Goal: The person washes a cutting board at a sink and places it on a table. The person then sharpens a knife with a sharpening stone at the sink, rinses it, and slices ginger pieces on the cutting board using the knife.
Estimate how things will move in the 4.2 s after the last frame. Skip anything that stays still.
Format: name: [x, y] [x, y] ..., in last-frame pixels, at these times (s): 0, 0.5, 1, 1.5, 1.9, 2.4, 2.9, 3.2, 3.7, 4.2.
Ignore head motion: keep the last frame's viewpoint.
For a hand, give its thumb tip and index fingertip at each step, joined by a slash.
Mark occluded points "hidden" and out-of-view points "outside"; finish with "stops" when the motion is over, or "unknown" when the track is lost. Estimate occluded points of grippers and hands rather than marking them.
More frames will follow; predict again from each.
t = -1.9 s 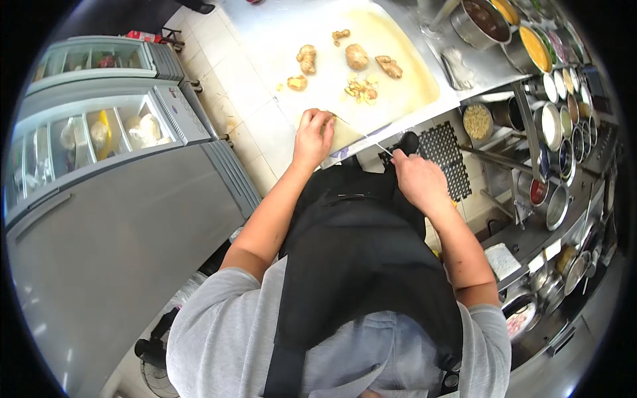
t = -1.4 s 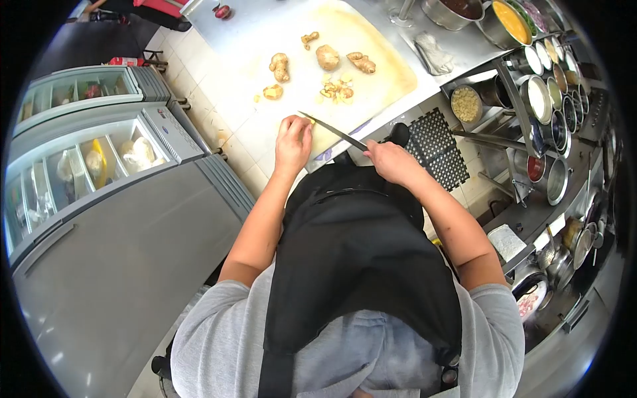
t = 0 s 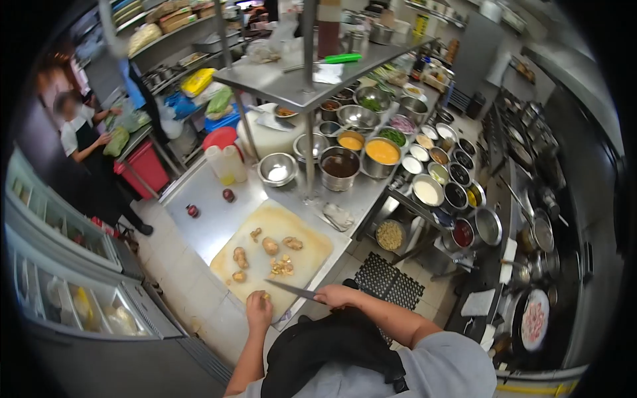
chef's knife with yellow handle: [293, 290] [295, 282] [299, 286] [301, 280] [297, 284] [299, 279] [311, 275] [326, 267] [346, 246] [330, 254]
small peeled ginger piece: [266, 296] [243, 281] hidden hidden hidden hidden hidden hidden hidden hidden
round peeled ginger chunk: [239, 277] [239, 277] [238, 273] [237, 274] [222, 261] stops
left hand: [266, 300]/[263, 293] [253, 288]/[251, 280] [252, 283]/[247, 273] [249, 281]/[243, 275] [233, 267]/[226, 259] [236, 272]/[223, 244] [286, 283]/[272, 262] [300, 278]/[286, 260] [290, 244]/[293, 239] [292, 244]/[290, 240]
right hand: [315, 297]/[319, 299] [318, 292]/[324, 292] [320, 293]/[326, 293] [324, 289]/[331, 289] [322, 294]/[326, 292] [328, 295]/[324, 279] [336, 287]/[329, 272] [354, 277]/[346, 262] [371, 270]/[370, 258] [351, 277]/[351, 265]

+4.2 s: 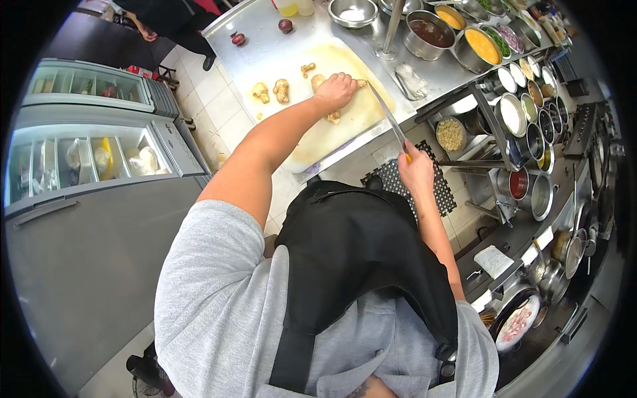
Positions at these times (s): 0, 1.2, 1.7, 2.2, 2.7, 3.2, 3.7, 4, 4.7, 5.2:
chef's knife with yellow handle: [389, 116] [339, 140] [336, 147] [335, 144] [336, 138] [334, 145] [333, 141] [332, 145] stops
left hand: [348, 91]/[347, 85] [303, 138]/[297, 134] [302, 139]/[301, 137] [303, 139]/[301, 137] [304, 141]/[300, 139] [305, 139]/[301, 138] [297, 140]/[292, 135] [300, 145]/[305, 137] [302, 149]/[309, 141] [304, 151]/[309, 142]
right hand: [403, 152]/[408, 139] [367, 162]/[368, 158] [369, 163]/[370, 162] [372, 157]/[371, 155] [364, 153]/[371, 153] [372, 161]/[369, 157] [361, 159]/[366, 157] [361, 164]/[365, 164] [373, 170]/[372, 166] [375, 167]/[374, 165]

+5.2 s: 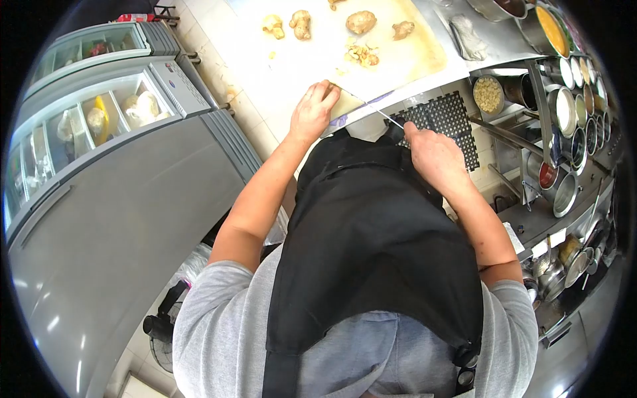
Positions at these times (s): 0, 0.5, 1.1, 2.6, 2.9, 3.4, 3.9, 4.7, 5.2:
chef's knife with yellow handle: [370, 105] [360, 99] [365, 110] [365, 101] [369, 106] [367, 96] [382, 81] [449, 106] [452, 99]
elongated knobby ginger piece: [402, 30] [402, 30] [402, 30] [402, 30] [402, 30] [402, 30] [402, 30] [402, 30] [362, 43]
small narrow ginger knob: [334, 89] [332, 90] [331, 93] [331, 89] [338, 87] [338, 86] [318, 70] [287, 47] [287, 47]
left hand: [329, 102]/[336, 93] [325, 101]/[333, 92] [327, 107]/[332, 97] [326, 95]/[331, 90] [332, 94]/[336, 89] [330, 95]/[335, 89] [300, 63]/[296, 55] [392, 53]/[385, 27] [369, 48]/[369, 34]
right hand: [419, 141]/[417, 137] [396, 124]/[400, 123] [412, 141]/[409, 134] [402, 132]/[403, 129] [411, 141]/[407, 133] [407, 119]/[405, 114] [413, 113]/[418, 113] [468, 158]/[477, 136] [464, 150]/[465, 142]

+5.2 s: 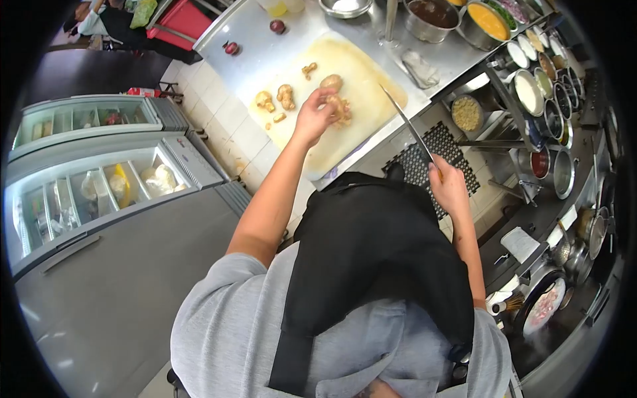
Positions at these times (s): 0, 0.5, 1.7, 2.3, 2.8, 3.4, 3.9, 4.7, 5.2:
chef's knife with yellow handle: [410, 126] [349, 146] [345, 144] [344, 143] [345, 147] [344, 143] [342, 142] [348, 130] [349, 146]
elongated knobby ginger piece: [333, 103] [316, 137] [316, 135] [316, 136] [315, 135] [314, 134] [317, 134] [319, 138] [319, 139]
left hand: [338, 106]/[336, 94] [315, 146]/[314, 139] [311, 146]/[317, 136] [317, 145]/[316, 136] [322, 146]/[317, 137] [316, 145]/[315, 135] [317, 144]/[319, 135] [312, 151]/[320, 142] [316, 149]/[322, 139]
right hand: [432, 165]/[432, 158] [380, 165]/[386, 165] [384, 162]/[384, 160] [381, 163]/[383, 160] [384, 168]/[383, 165] [378, 159]/[379, 155] [377, 155]/[376, 151] [379, 149]/[383, 146] [392, 157]/[387, 152]

